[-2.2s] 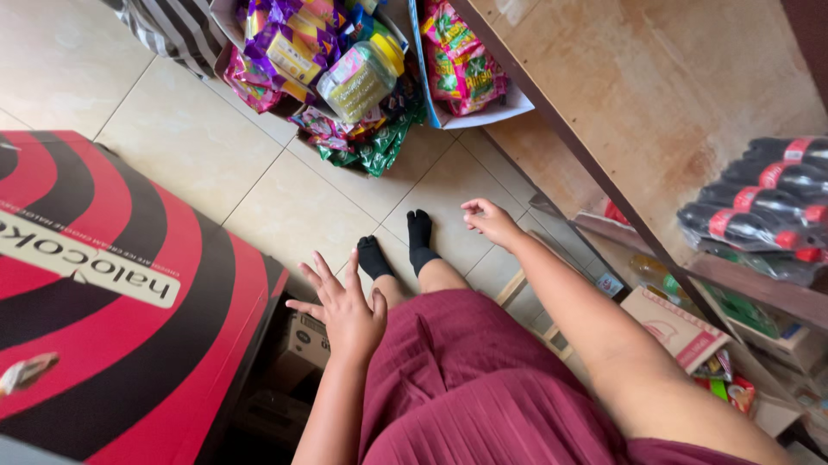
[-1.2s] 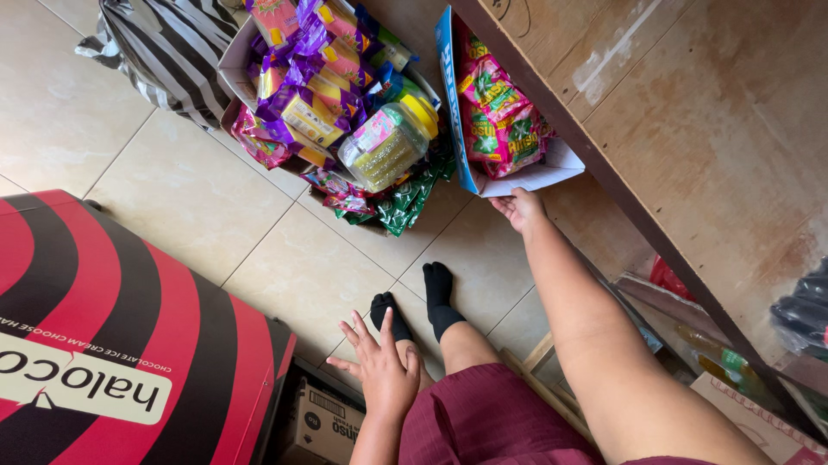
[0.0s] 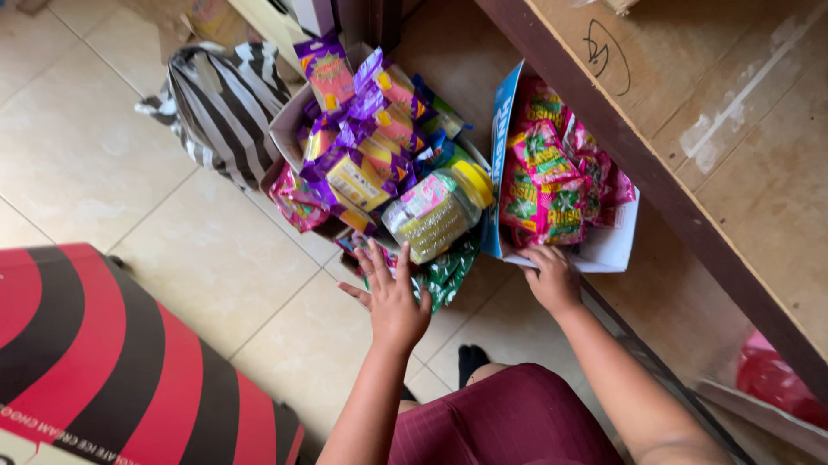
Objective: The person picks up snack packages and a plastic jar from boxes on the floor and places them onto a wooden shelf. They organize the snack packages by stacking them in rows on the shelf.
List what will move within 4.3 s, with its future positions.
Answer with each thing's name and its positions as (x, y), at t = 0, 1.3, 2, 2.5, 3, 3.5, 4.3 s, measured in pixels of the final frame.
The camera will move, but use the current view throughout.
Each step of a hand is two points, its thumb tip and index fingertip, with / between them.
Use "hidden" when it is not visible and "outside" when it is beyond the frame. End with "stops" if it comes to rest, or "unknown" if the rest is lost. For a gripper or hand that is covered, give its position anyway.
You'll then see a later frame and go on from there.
clear plastic jar with yellow lid: (439, 211) (538, 226) outside (826, 60) (763, 8) (754, 2) outside
blue and white box of pink sachets: (560, 181) (566, 208) stops
left hand: (426, 288)/(403, 244) (485, 294)/(479, 192) (536, 141)/(610, 82) (547, 126)/(600, 80) (566, 104)/(602, 45) (559, 124)/(607, 57) (531, 120)/(610, 58)
right hand: (525, 265)/(523, 252) (517, 280)/(545, 222) (715, 150)/outside (707, 105)/outside (688, 117)/(814, 66) (683, 113)/(802, 68) (651, 76)/(771, 48)

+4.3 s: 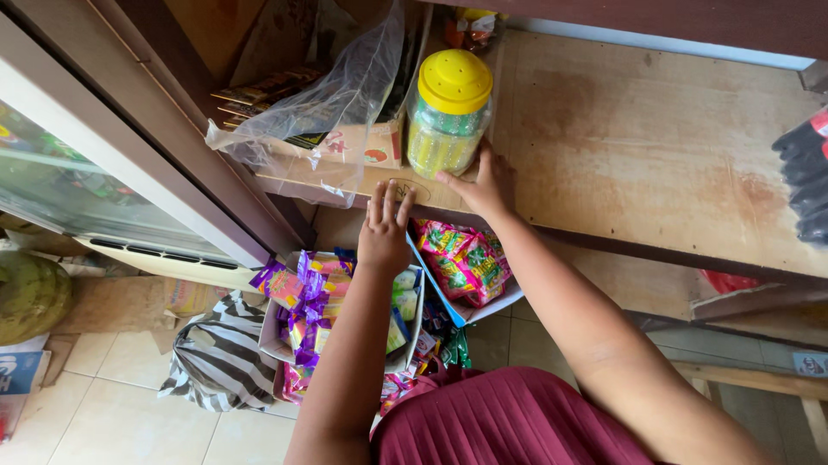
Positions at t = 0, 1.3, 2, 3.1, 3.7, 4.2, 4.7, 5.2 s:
clear plastic jar with yellow lid: (449, 115) (455, 81) (462, 66) stops
purple, pink and yellow packet: (333, 341) (333, 341) (333, 341) (333, 341) (333, 341) (312, 344) (319, 355) (352, 360)
left hand: (400, 234)/(410, 187) (402, 228)/(407, 187) (401, 227)/(408, 187) (374, 266)/(373, 220) (334, 369)/(331, 347) (305, 356)/(298, 352) (289, 357)/(288, 353) (319, 362)/(321, 363)
right hand: (439, 178)/(480, 133) (449, 157)/(486, 113) (430, 165)/(453, 122) (436, 208)/(433, 173) (451, 201)/(438, 172) (449, 203)/(442, 177) (462, 214)/(469, 186) (420, 261)/(429, 246)

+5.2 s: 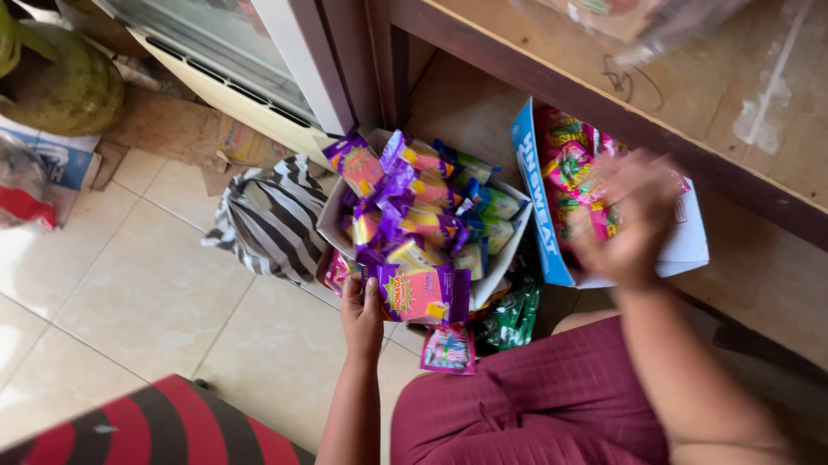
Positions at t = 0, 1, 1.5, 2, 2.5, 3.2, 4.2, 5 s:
purple, pink and yellow packet: (418, 293) (535, 256) (513, 239) (520, 268) (514, 296) (543, 251) (536, 278) (541, 351)
purple, pink and yellow packet: (414, 253) (393, 251) (446, 278) (496, 312) (498, 321) (509, 314) (494, 316) (536, 392)
left hand: (374, 279)/(376, 281) (420, 247)/(371, 243) (440, 286)/(428, 251) (499, 313)/(470, 274) (529, 327)/(470, 281) (481, 314)/(459, 281) (474, 314)/(450, 285) (538, 384)/(524, 325)
right hand: (579, 209)/(602, 190) (555, 260)/(543, 236) (538, 234)/(523, 218) (533, 268)/(526, 236) (549, 287)/(524, 257) (573, 249)/(542, 251) (573, 291)/(560, 258) (549, 350)/(546, 321)

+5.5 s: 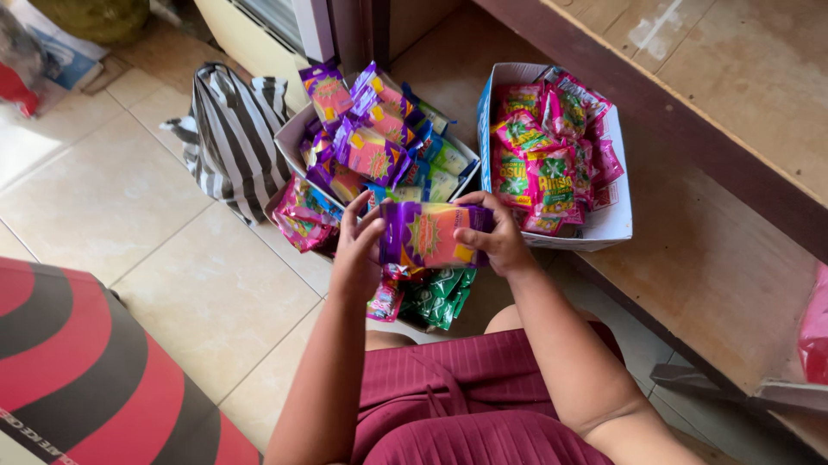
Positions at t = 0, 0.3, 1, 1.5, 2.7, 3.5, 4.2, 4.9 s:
purple, pink and yellow packet: (436, 234) (435, 219) (672, 13) outside outside outside stops
purple, pink and yellow packet: (433, 251) (428, 238) (609, 71) outside outside outside stops
left hand: (383, 225)/(368, 190) (415, 231)/(383, 203) (449, 226)/(422, 172) (445, 206)/(430, 163) (610, 12)/outside (606, 17)/outside (353, 210)/(332, 185) (385, 151)/(353, 152)
right hand: (458, 235)/(460, 208) (455, 224)/(462, 203) (668, 53)/outside outside outside outside (433, 203)/(428, 183) (420, 196)/(415, 177)

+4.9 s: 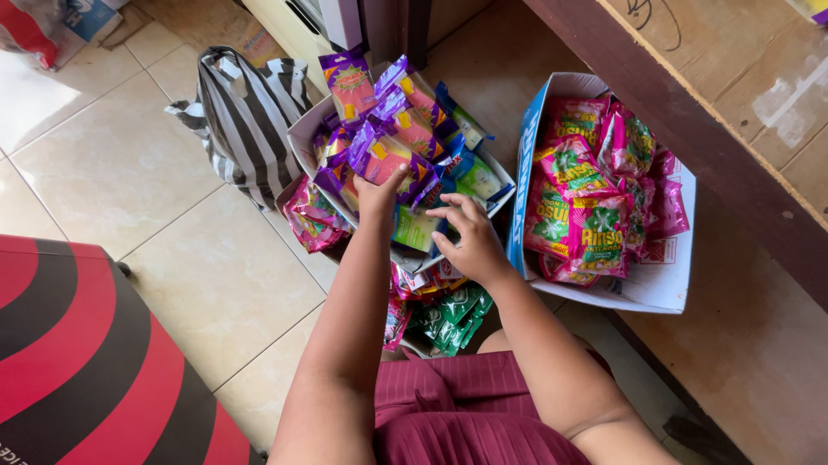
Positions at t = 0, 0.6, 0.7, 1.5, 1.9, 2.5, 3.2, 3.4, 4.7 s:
purple, pink and yellow packet: (391, 161) (407, 211) (418, 233) (446, 278) (507, 243) outside outside outside outside
pair of purple, pink and yellow packets: (411, 129) (411, 129) (411, 129) (411, 129) (411, 129) (411, 129) (411, 129) (411, 129) (387, 120)
left hand: (403, 167)/(369, 159) (423, 225)/(398, 192) (426, 233)/(404, 204) (451, 292)/(422, 244) (495, 251)/(475, 218) (692, 108)/outside (716, 97)/(744, 9) (700, 97)/(729, 12) (393, 139)/(389, 104)
right hand: (434, 235)/(432, 214) (442, 232)/(461, 187) (441, 239)/(453, 193) (475, 305)/(494, 252) (491, 320)/(522, 278) outside outside (763, 38)/outside (642, 93)/(683, 67)

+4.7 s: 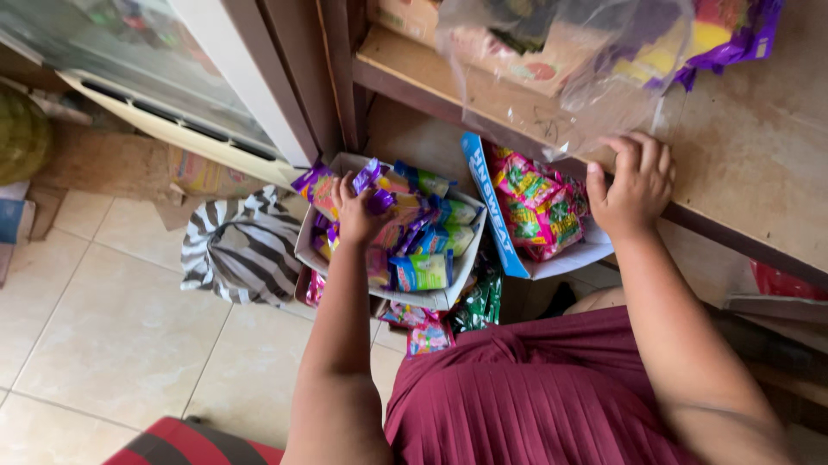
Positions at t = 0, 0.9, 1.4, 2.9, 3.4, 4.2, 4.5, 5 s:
pair of purple, pink and yellow packets: (386, 207) (456, 220) (595, 227) outside outside outside outside outside
left hand: (392, 215)/(373, 188) (434, 224)/(417, 195) (558, 201)/(532, 158) (631, 140)/(656, 63) (633, 142)/(659, 64) (635, 141)/(659, 64) (633, 135)/(655, 63) (512, 227)/(523, 180)
right hand: (589, 161)/(606, 139) (583, 172)/(605, 141) (595, 294)/(628, 230) (725, 19)/outside outside (680, 23)/outside (702, 53)/outside (575, 162)/(605, 125)

